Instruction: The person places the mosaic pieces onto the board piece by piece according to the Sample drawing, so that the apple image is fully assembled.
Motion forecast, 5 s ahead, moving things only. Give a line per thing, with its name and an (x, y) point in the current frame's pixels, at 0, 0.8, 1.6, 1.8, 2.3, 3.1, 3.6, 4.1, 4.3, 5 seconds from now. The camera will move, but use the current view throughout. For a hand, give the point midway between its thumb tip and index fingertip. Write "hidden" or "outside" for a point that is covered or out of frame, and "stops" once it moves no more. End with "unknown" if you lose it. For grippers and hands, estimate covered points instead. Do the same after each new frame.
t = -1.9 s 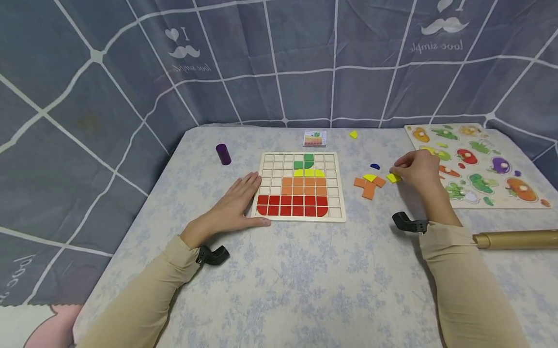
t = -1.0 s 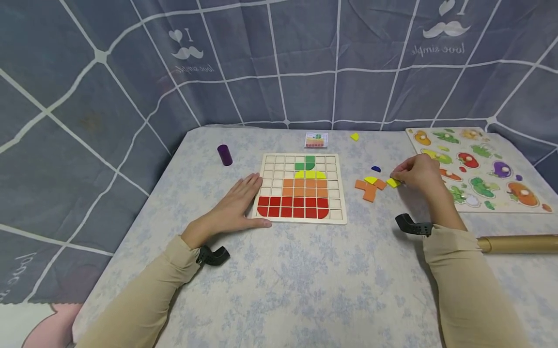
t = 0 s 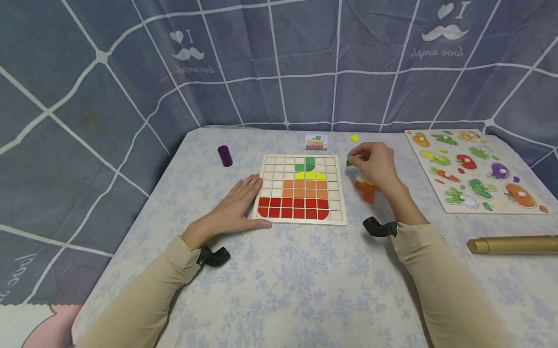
green quarter-circle tile: (350, 162) (300, 160) stops
blue semicircle tile: (375, 169) (375, 169) (375, 169) (375, 169) (375, 169) (368, 166) (337, 165) (298, 165) (291, 169) (286, 170)
right hand: (347, 158) (298, 154) (327, 152) (345, 154) (373, 167) (364, 163) (333, 164) (297, 163) (289, 166) (284, 168)

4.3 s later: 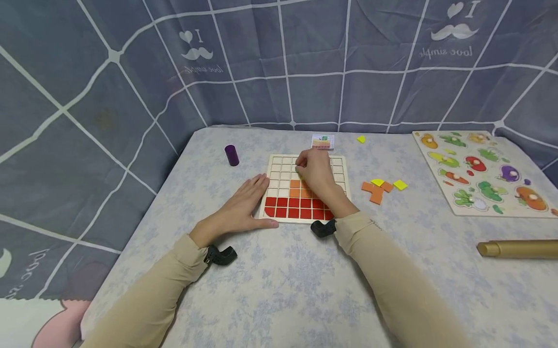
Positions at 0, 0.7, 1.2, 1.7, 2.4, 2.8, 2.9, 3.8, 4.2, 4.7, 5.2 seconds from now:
yellow square tile: (400, 185) (400, 185) (400, 185) (401, 184) (401, 183) (359, 170) (345, 168) (284, 174) stops
right hand: (295, 166) (290, 168) (333, 161) (381, 178) (395, 184) (354, 170) (340, 169) (280, 174) (281, 175) (285, 175) (327, 173)

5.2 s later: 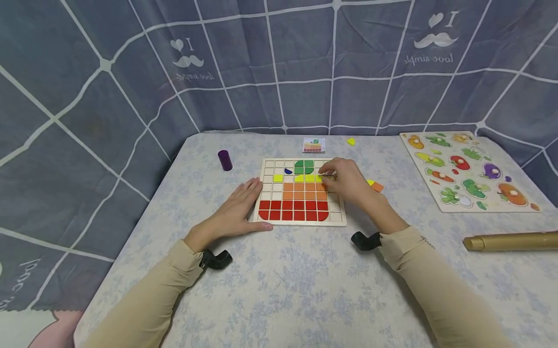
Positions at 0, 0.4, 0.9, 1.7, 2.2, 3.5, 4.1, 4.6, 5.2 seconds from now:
yellow quarter-circle tile: (371, 182) (369, 181) (366, 181) (339, 170) (295, 170) (268, 178) stops
right hand: (319, 176) (359, 176) (363, 182) (337, 167) (293, 166) (268, 176) (320, 142) (343, 144) (343, 150)

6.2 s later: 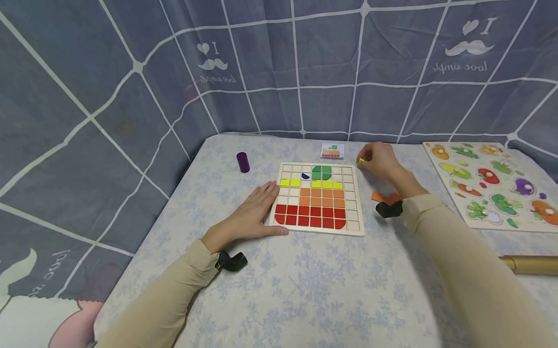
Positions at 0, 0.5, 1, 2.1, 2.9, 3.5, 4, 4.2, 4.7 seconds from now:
wooden mosaic grid board: (316, 197) (316, 197) (316, 197) (316, 197) (316, 197) (316, 197) (316, 197) (322, 198) (336, 199)
yellow quarter-circle tile: (361, 160) (321, 181) (308, 181) stops
orange square tile: (378, 196) (378, 196) (378, 196) hidden (376, 196) (340, 202) (337, 205) stops
right hand: (355, 162) (317, 174) (304, 181) (339, 187) (369, 194) (335, 202) (332, 206) stops

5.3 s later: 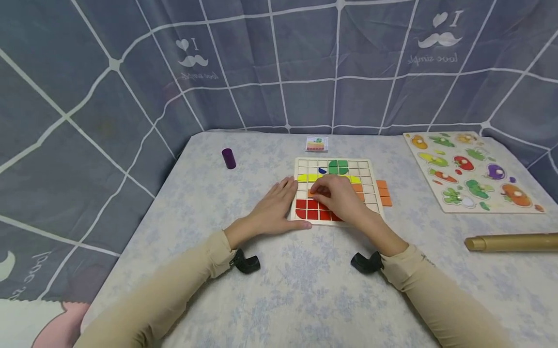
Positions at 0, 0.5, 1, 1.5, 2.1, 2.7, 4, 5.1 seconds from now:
orange square tile: (382, 184) (382, 184) (385, 184) (387, 184) (390, 182) (347, 180) (318, 186) (317, 186)
right hand: (309, 196) (316, 196) (359, 176) (382, 184) (384, 182) (343, 176) (313, 188) (311, 189)

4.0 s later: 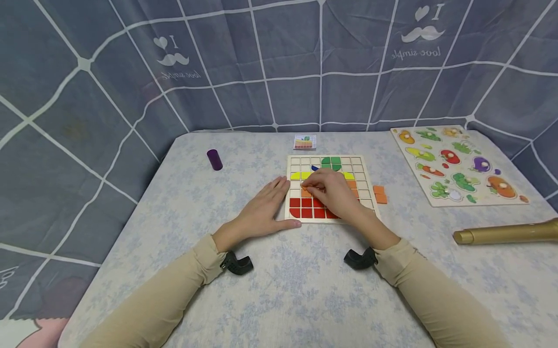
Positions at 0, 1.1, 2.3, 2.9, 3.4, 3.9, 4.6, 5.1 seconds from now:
orange square tile: (379, 190) (379, 190) (379, 190) (377, 181) (342, 179) (312, 186) (299, 192) (294, 193)
right hand: (301, 188) (299, 188) (376, 190) (373, 182) (339, 177) (310, 188) (299, 193) (293, 194)

